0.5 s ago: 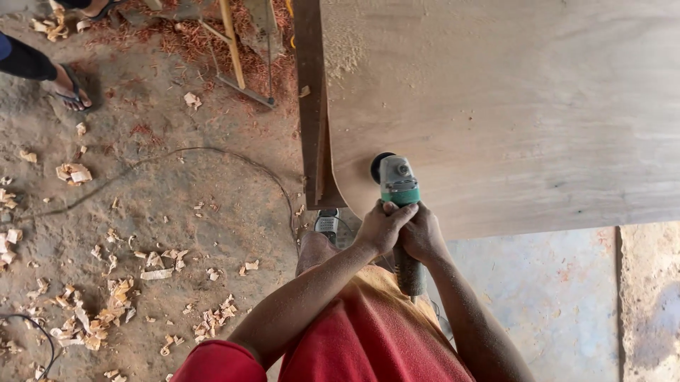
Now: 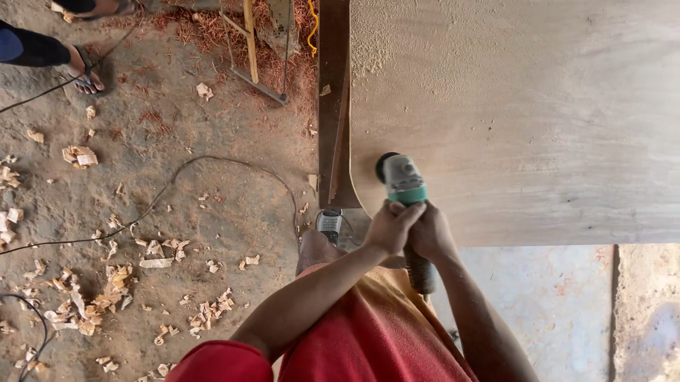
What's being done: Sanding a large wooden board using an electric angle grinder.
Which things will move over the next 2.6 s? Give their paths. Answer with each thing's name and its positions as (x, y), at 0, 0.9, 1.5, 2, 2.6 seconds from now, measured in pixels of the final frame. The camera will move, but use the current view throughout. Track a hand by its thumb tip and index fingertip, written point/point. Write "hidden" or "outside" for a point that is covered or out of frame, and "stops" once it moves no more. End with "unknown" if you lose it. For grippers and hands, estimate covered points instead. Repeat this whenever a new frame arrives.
left hand: (415, 203)/(405, 208) (399, 211)/(389, 215) (476, 224)/(452, 223) (427, 205)/(418, 214) (445, 209)/(429, 209)
right hand: (393, 207)/(400, 213) (380, 213)/(388, 214) (449, 219)/(455, 225) (410, 201)/(411, 204) (424, 213)/(432, 207)

